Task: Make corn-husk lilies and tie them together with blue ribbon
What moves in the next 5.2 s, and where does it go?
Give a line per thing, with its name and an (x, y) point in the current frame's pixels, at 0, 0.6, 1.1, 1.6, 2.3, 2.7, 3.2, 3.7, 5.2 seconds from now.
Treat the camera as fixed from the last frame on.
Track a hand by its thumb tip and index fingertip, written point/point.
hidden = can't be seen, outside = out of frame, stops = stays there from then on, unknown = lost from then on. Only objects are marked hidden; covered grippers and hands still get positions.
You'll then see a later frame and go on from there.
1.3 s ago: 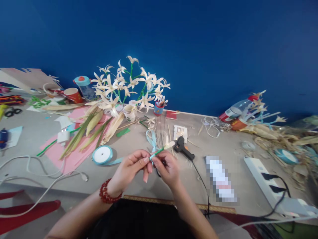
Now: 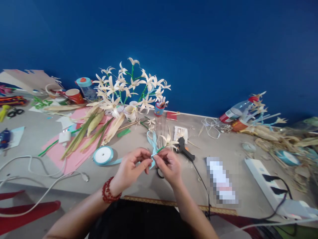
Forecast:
corn-husk lily with green stem: (166, 145) (166, 147) (167, 144) (161, 139) (162, 137) (163, 139) (162, 138) (159, 138) (137, 145)
light blue ribbon: (154, 149) (154, 149) (153, 149) (152, 151) (152, 169) (150, 170) (148, 171) (147, 176) (141, 164)
left hand: (151, 159)/(151, 159) (150, 159)/(151, 165) (151, 160)/(152, 161) (151, 155)/(150, 159) (154, 151)/(153, 156) (152, 151)/(153, 157) (152, 150)/(153, 156) (151, 149)/(153, 147) (140, 157)/(141, 157)
right hand: (155, 156)/(156, 159) (154, 159)/(155, 160) (154, 155)/(156, 161) (155, 154)/(155, 157) (155, 149)/(156, 152) (154, 150)/(156, 153) (154, 149)/(156, 152) (152, 150)/(155, 153) (143, 158)/(144, 161)

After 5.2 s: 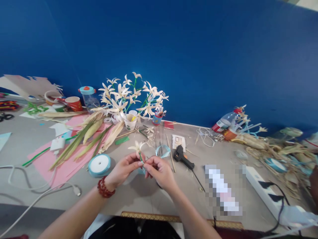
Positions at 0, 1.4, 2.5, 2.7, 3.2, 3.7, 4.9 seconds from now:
corn-husk lily with green stem: (139, 150) (138, 152) (137, 153) (139, 152) (140, 150) (138, 151) (131, 177)
corn-husk lily with green stem: hidden hidden (155, 154) (155, 155) (155, 153) (154, 153) (157, 170)
light blue ribbon: (143, 170) (149, 170) (148, 169) (149, 169) (150, 169) (149, 168) (150, 180)
left hand: (143, 162)/(144, 162) (142, 166)/(143, 165) (144, 165)/(145, 165) (145, 165)/(146, 165) (146, 163)/(147, 161) (145, 164)/(146, 163) (145, 178)/(145, 182)
right hand: (144, 164)/(145, 167) (142, 129)/(141, 130) (149, 160)/(150, 157) (150, 161)/(150, 158) (150, 159)/(151, 159) (149, 160)/(151, 160) (150, 175)/(151, 174)

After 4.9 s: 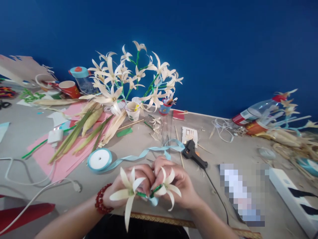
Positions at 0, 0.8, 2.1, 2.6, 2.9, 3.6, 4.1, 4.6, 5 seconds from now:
corn-husk lily with green stem: (130, 191) (143, 149) (145, 147) (144, 147) (144, 147) (143, 146) stops
corn-husk lily with green stem: (165, 187) (160, 157) (158, 152) (157, 151) (157, 152) (155, 149) (154, 149) stops
light blue ribbon: (154, 200) (153, 174) (153, 170) (153, 170) (153, 170) (150, 167) (157, 166) (157, 165) (152, 158)
left hand: (148, 195)/(147, 199) (149, 167)/(152, 163) (149, 163)/(150, 160) (150, 163)/(149, 160) (149, 163)/(149, 160) (149, 161)/(147, 159) stops
right hand: (155, 196)/(156, 192) (154, 166)/(157, 165) (152, 162)/(157, 161) (152, 161)/(157, 162) (152, 161)/(156, 161) (150, 164)/(155, 161) (151, 163)/(155, 165) stops

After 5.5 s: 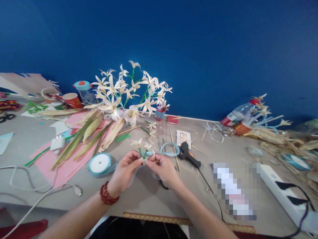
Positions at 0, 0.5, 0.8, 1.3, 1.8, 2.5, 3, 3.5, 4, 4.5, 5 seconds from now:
light blue ribbon: (148, 156) (148, 155) (150, 155) (147, 158) (145, 161) (145, 161) (144, 162) (144, 163) (146, 168) (147, 172) (147, 172)

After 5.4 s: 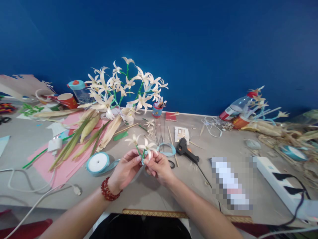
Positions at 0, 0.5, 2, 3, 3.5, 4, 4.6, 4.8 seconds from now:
corn-husk lily with green stem: (135, 142) (137, 140) (144, 140) (141, 140) (146, 147) (148, 147) (148, 145) (147, 143)
corn-husk lily with green stem: (148, 148) (139, 152) (146, 153) (135, 152) (137, 162) (138, 163) (139, 159) (138, 156)
light blue ribbon: (142, 167) (147, 155) (154, 158) (149, 159) (154, 173) (155, 173) (154, 171) (153, 168)
black hot glue gun: (185, 149) (185, 149) (185, 149) (185, 149) (185, 149) (185, 149) (202, 136) (203, 138)
left hand: (142, 157)/(140, 154) (141, 157)/(140, 153) (143, 161)/(142, 156) (141, 159)/(141, 157) (144, 168)/(142, 163) (145, 167)/(143, 164) (143, 165)/(143, 163) (143, 163)/(142, 163)
right hand: (145, 160)/(149, 163) (146, 157)/(147, 161) (147, 160)/(147, 165) (145, 165)/(146, 164) (190, 156)/(189, 148) (189, 156)/(188, 152) (207, 138)/(196, 139) (205, 140)/(195, 141)

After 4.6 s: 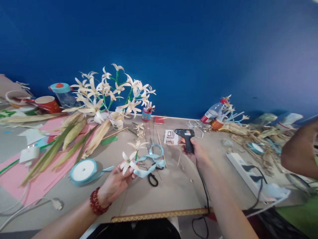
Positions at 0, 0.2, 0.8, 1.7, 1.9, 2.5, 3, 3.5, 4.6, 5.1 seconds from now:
black hot glue gun: (186, 137) (187, 138) (159, 164) (157, 163) (154, 166) (152, 170) (152, 171) (151, 171) (152, 170) (154, 168)
right hand: (190, 139)/(182, 140) (188, 140)/(180, 142) (158, 175)/(157, 175) (156, 172)/(152, 167) (154, 176)/(151, 175) (152, 179)/(151, 178) (152, 179)/(151, 179) (152, 178)/(153, 178) (152, 179)/(152, 178) (154, 176)/(156, 178)

